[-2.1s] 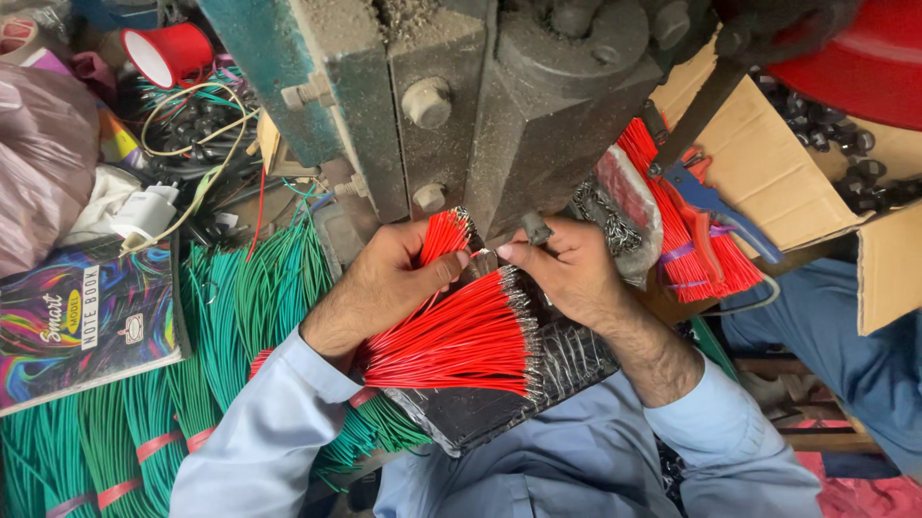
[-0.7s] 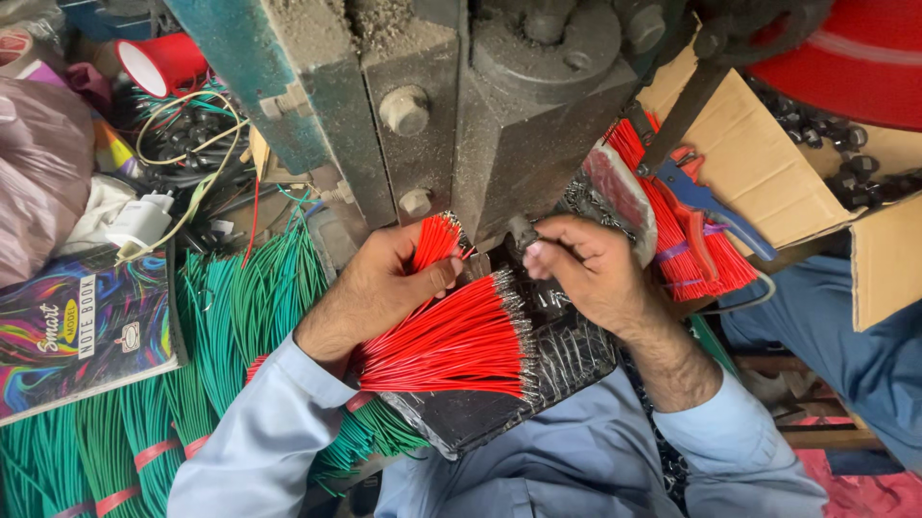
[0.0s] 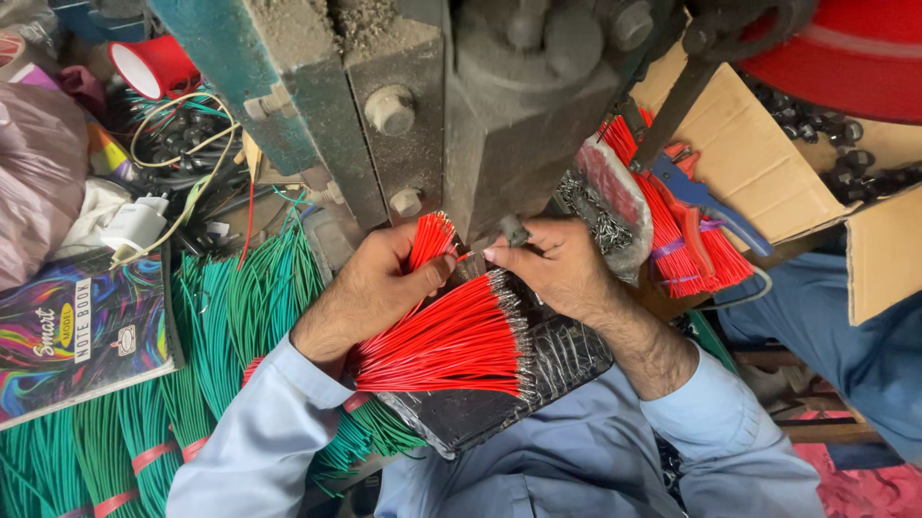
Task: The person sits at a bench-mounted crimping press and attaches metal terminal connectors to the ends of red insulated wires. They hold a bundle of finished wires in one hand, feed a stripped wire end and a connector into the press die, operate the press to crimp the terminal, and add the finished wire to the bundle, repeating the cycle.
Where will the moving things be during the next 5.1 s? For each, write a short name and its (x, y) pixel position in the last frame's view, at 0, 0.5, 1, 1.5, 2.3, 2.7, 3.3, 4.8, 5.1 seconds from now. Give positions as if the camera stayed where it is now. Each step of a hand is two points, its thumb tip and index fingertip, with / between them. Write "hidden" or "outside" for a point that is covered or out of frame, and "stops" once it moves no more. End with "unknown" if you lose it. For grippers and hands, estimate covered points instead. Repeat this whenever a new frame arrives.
right hand: (494, 257)/(492, 252) (557, 308)/(552, 287) (542, 247)/(534, 244) (498, 253)/(506, 259) (508, 242)/(511, 238) (506, 249)/(510, 245) (502, 249)/(499, 245) (511, 245)/(508, 242) (499, 252)/(506, 257)

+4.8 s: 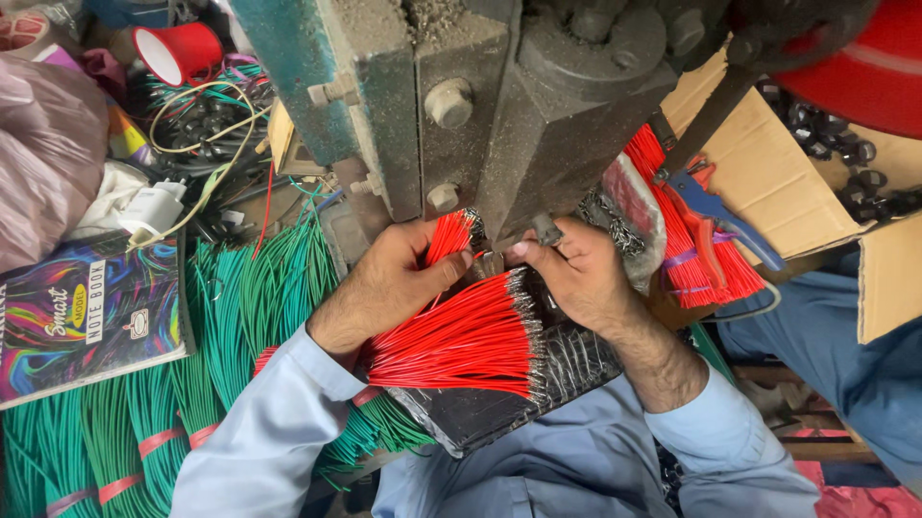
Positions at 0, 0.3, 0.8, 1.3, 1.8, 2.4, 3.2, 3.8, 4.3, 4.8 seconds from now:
left hand: (466, 262)/(466, 258) (473, 264)/(473, 266) (475, 277)/(475, 266) (472, 268)/(471, 264) (464, 260)/(468, 258) (467, 266)/(469, 263) (466, 267)/(467, 269) (464, 260)/(458, 269) (475, 280)/(475, 260) (466, 267)/(467, 263)
right hand: (522, 248)/(518, 245) (509, 255)/(515, 260) (521, 272)/(511, 260) (560, 272)/(550, 254) (515, 249)/(514, 249) (514, 268)/(505, 257) (520, 259)/(514, 248) (504, 256)/(504, 255) (588, 202)/(580, 196) outside

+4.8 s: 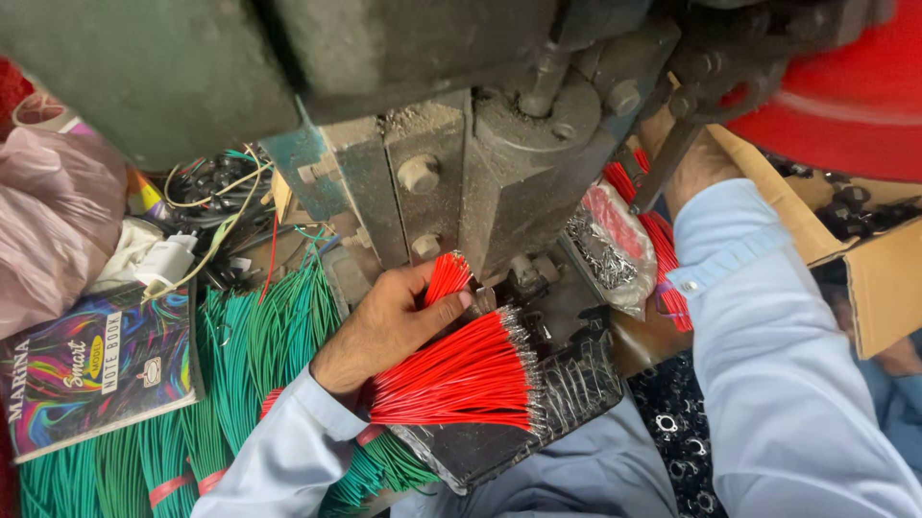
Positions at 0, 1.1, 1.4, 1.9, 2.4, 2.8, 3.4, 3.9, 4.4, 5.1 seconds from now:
bundle of red wires: (451, 370) (461, 375) (459, 375) (450, 362) (445, 361) (445, 361) (449, 393) (446, 385) (448, 391) (446, 394)
left hand: (465, 300)/(466, 296) (475, 307)/(465, 312) (473, 302)/(465, 305) (460, 286)/(461, 292) (458, 289)/(454, 295) (457, 292)/(456, 296) (472, 347)/(474, 342) (462, 313)/(464, 302) (463, 302)/(468, 302) (460, 301)/(465, 301)
right hand: (585, 40)/(577, 21) (601, 63)/(597, 44) (570, 51)/(564, 30) (585, 222)/(569, 207) (567, 238)/(548, 206) (581, 241)/(568, 232) (570, 314)/(565, 310) (576, 314)/(564, 299) (520, 289)/(517, 283) (502, 290)/(505, 289)

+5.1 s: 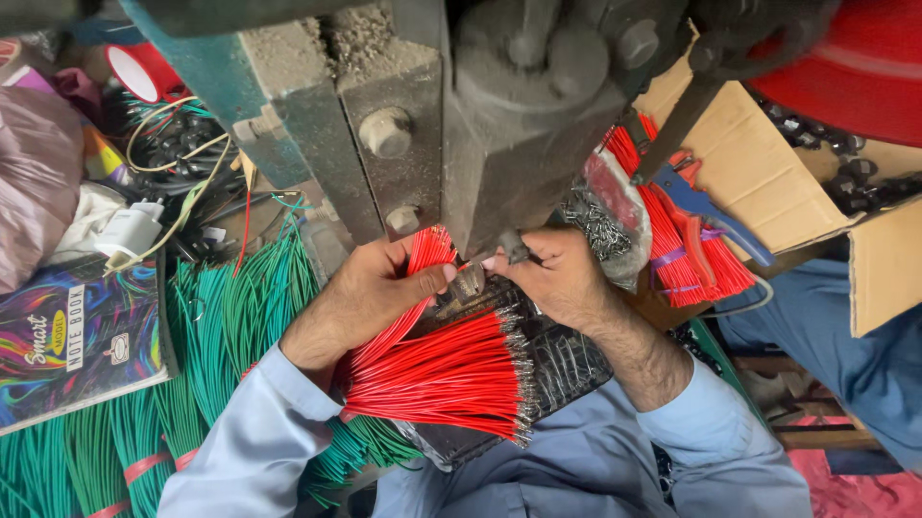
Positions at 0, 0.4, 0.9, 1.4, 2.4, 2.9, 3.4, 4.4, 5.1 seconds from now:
right hand: (492, 263)/(496, 262) (550, 289)/(545, 274) (559, 271)/(557, 259) (499, 260)/(503, 261) (556, 293)/(550, 281) (540, 254)/(529, 247) (497, 264)/(503, 268) (540, 283)/(534, 274) (497, 261)/(503, 266)

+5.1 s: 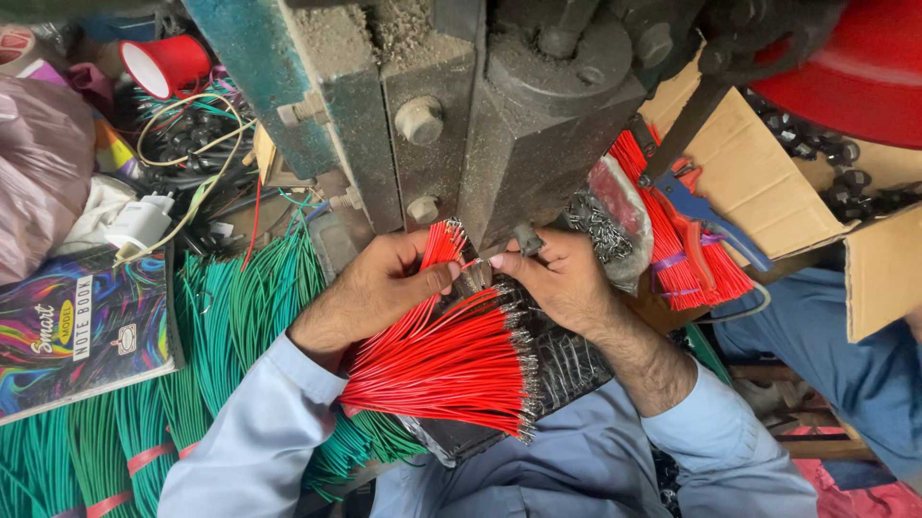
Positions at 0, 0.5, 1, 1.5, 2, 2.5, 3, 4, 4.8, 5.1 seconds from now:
right hand: (499, 263)/(505, 268) (524, 278)/(514, 271) (553, 274)/(549, 263) (504, 262)/(506, 261) (510, 253)/(503, 243) (502, 259)/(508, 264) (521, 279)/(516, 270) (501, 263)/(506, 265) (552, 299)/(545, 284) (551, 294)/(549, 285)

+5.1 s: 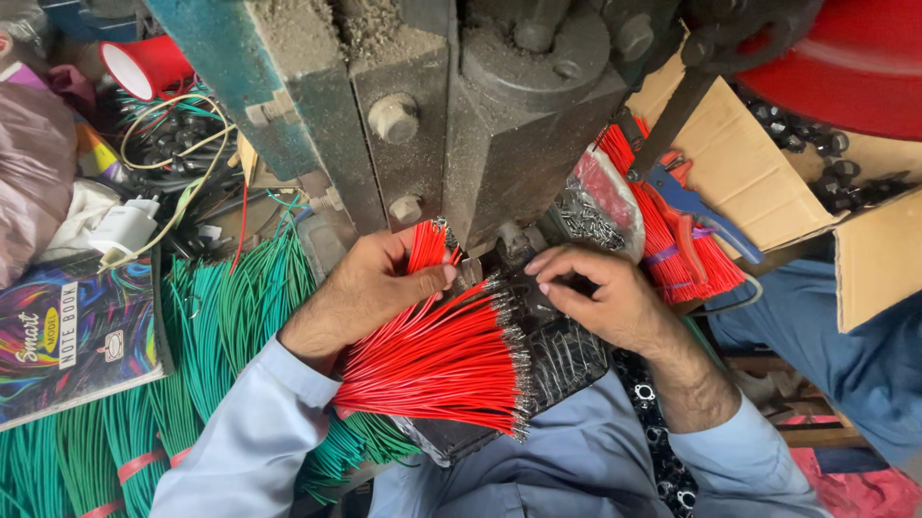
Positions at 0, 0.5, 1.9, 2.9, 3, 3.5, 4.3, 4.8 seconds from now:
right hand: (544, 290)/(542, 281) (496, 261)/(500, 262) (532, 257)/(521, 251) (488, 260)/(489, 257) (488, 263)/(488, 258) (542, 297)/(539, 287) (495, 256)/(494, 257) (552, 292)/(537, 282)

